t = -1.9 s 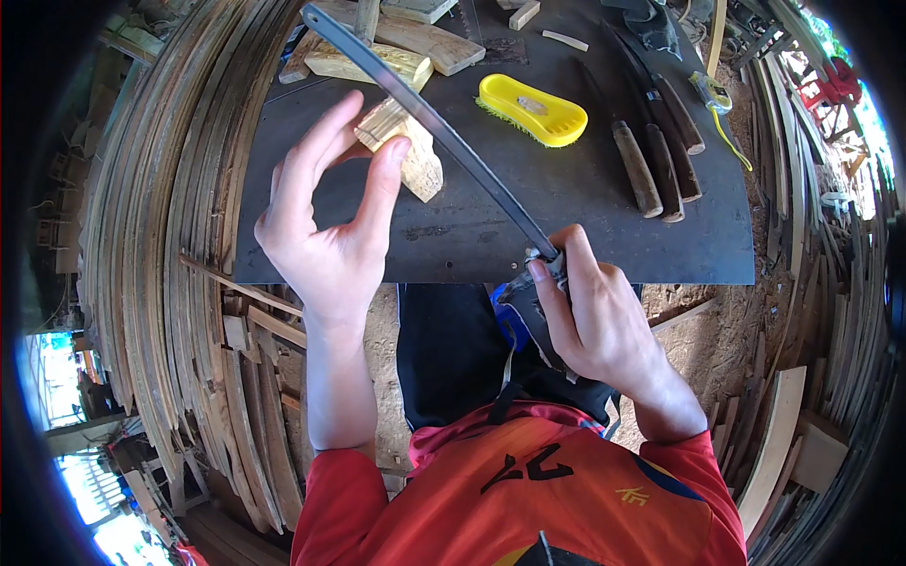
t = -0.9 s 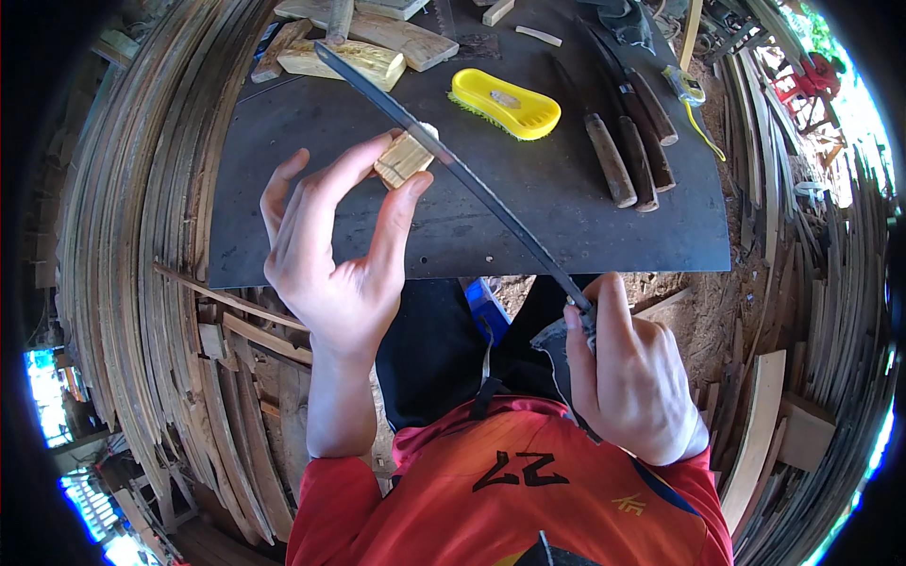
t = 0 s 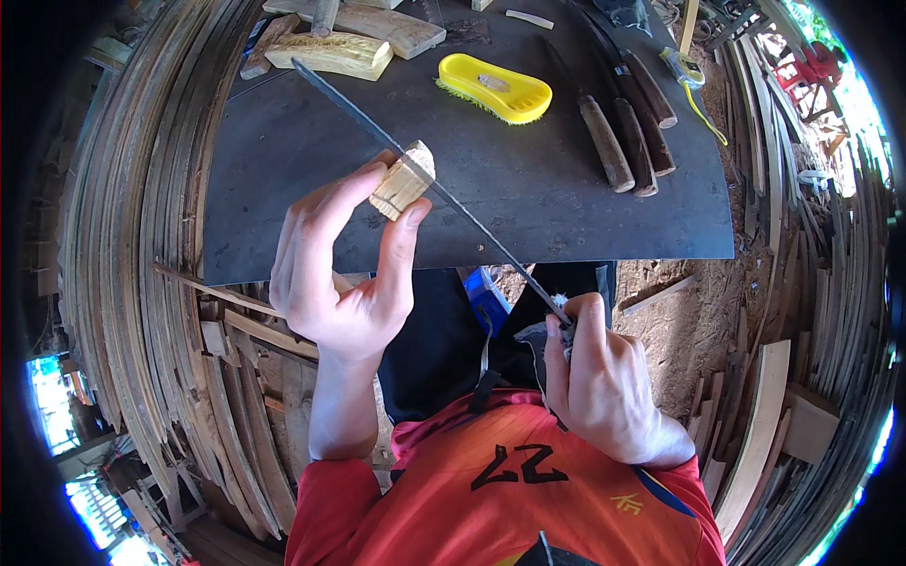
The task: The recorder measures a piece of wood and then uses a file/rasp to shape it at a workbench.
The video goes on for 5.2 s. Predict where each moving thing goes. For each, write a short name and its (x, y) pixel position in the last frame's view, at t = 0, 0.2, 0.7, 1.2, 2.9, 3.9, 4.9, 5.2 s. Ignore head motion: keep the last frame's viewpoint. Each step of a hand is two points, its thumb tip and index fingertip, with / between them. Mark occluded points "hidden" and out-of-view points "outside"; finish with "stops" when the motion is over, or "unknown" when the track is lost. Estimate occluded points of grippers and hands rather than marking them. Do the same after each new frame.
notched pale wood block: (402, 181) (405, 178) (415, 180) (404, 180) (366, 138) (412, 163) (344, 129) (332, 123)
saw blade with cloth-wrapped handle: (460, 209) (462, 208) (465, 203) (497, 137) (446, 160) (444, 145) (352, 86) (339, 85)
left hand: (413, 200)/(372, 170) (416, 197)/(375, 165) (432, 208)/(399, 170) (415, 198)/(378, 162) (377, 157)/(334, 122) (429, 182)/(398, 141) (322, 103)/(294, 81) (306, 98)/(282, 79)
right hand: (544, 341)/(568, 322) (543, 342)/(568, 323) (539, 341)/(565, 319) (536, 276)/(568, 261) (531, 294)/(550, 275) (522, 282)/(551, 265) (408, 176)/(435, 159) (390, 164)/(414, 146)

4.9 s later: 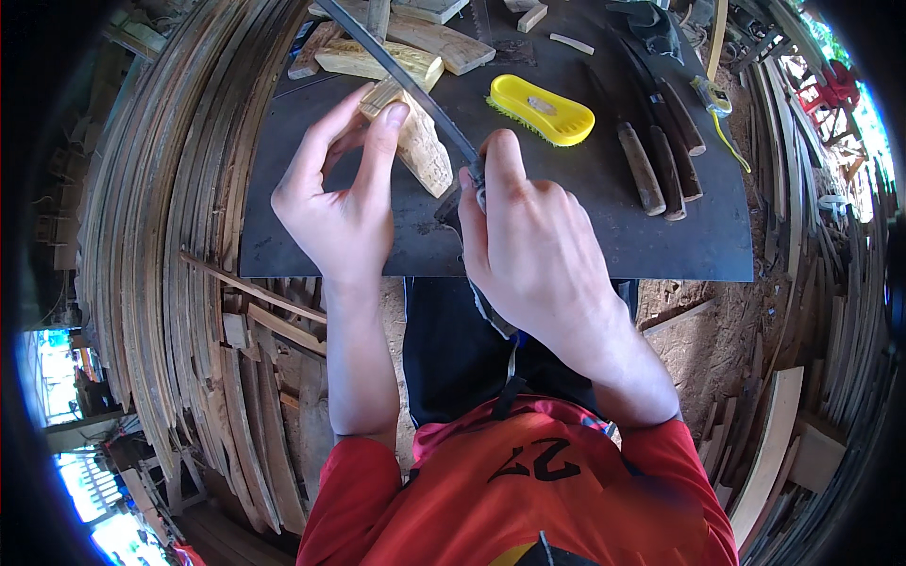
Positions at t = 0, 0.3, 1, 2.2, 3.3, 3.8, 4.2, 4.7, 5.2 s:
notched pale wood block: (415, 139) (402, 132) (394, 117) (453, 160) (431, 158) stops
saw blade with cloth-wrapped handle: (422, 99) (407, 95) (386, 71) (613, 148) (594, 81) (629, 110) (630, 130) (633, 110) (595, 48)
left hand: (393, 111)/(365, 87) (376, 105)/(351, 83) (360, 85)/(342, 71) (377, 112)/(374, 116) (524, 215)/(509, 202) (510, 228)/(500, 219) (477, 161)/(468, 156) (521, 200)/(519, 171) (529, 204)/(522, 179)
right hand: (470, 188)/(495, 175) (451, 175)/(475, 160) (435, 163)/(460, 154) (659, 249)/(648, 225) (573, 129)/(550, 145) (590, 143)/(561, 162) (591, 155)/(551, 174) (601, 142)/(555, 142) (630, 136)/(613, 114)

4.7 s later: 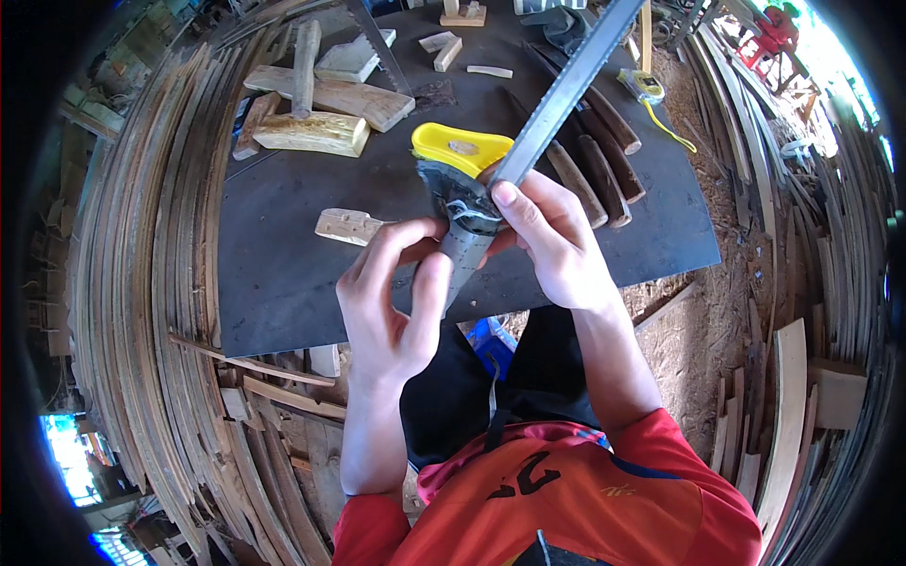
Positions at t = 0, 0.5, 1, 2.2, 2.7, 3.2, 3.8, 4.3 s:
notched pale wood block: (357, 228) (357, 228) (357, 228) (385, 238) stops
saw blade with cloth-wrapped handle: (535, 137) (482, 84) (561, 89) (421, 221) (430, 223) (433, 230) (425, 228) (427, 226)
left hand: (443, 257)/(434, 231) (448, 261)/(439, 236) (463, 230)/(444, 202) (404, 281)/(385, 247) (405, 287)/(387, 248) (406, 291)/(387, 250) (422, 305)/(380, 242) (408, 304)/(374, 239)
right hand: (505, 182)/(464, 192) (531, 168)/(514, 148) (449, 192)/(424, 143) (492, 249)/(494, 224) (514, 265)/(516, 248) (520, 273)/(518, 252) (511, 273)/(509, 248) (511, 274)/(513, 251)

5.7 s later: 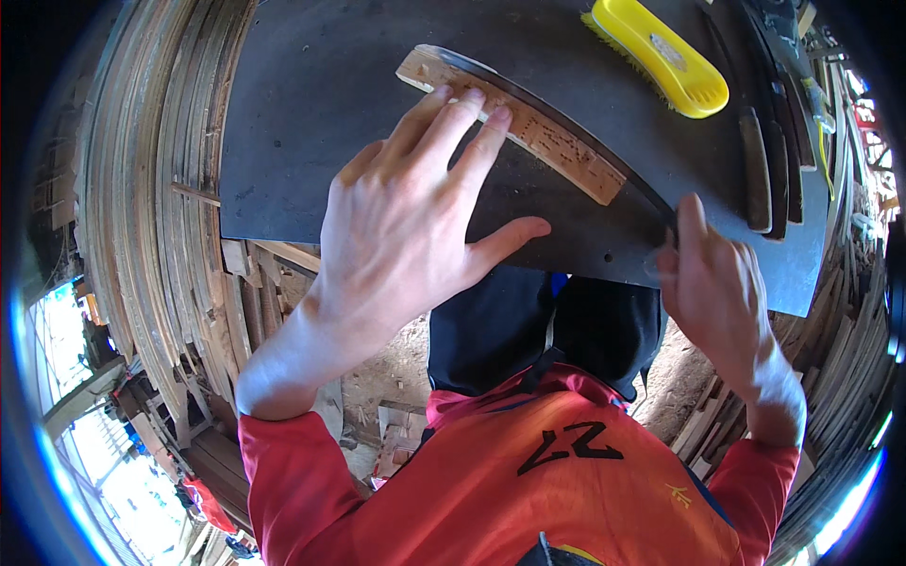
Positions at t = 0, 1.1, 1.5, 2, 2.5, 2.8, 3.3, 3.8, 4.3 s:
notched pale wood block: (515, 120) (529, 120) (528, 120) (534, 119) (530, 116) (534, 115) (529, 118) (523, 116) (487, 117)
saw blade with cloth-wrapped handle: (580, 133) (578, 114) (563, 118) (557, 110) (537, 102) (566, 116) (567, 104) (601, 47) (589, 51)
left hand: (526, 226)/(508, 112) (532, 230)/(507, 120) (535, 224)/(507, 117) (527, 218)/(503, 118) (540, 230)/(503, 119) (539, 226)/(506, 119) (533, 215)/(496, 128) (524, 188)/(500, 116) (416, 98)/(403, 63)
right hand: (669, 252)/(685, 221) (666, 237)/(685, 208) (650, 237)/(675, 219) (648, 229)/(667, 210) (628, 218)/(649, 192) (651, 253)/(673, 223) (656, 228)/(679, 202) (681, 187)/(697, 149) (657, 161)/(670, 99)

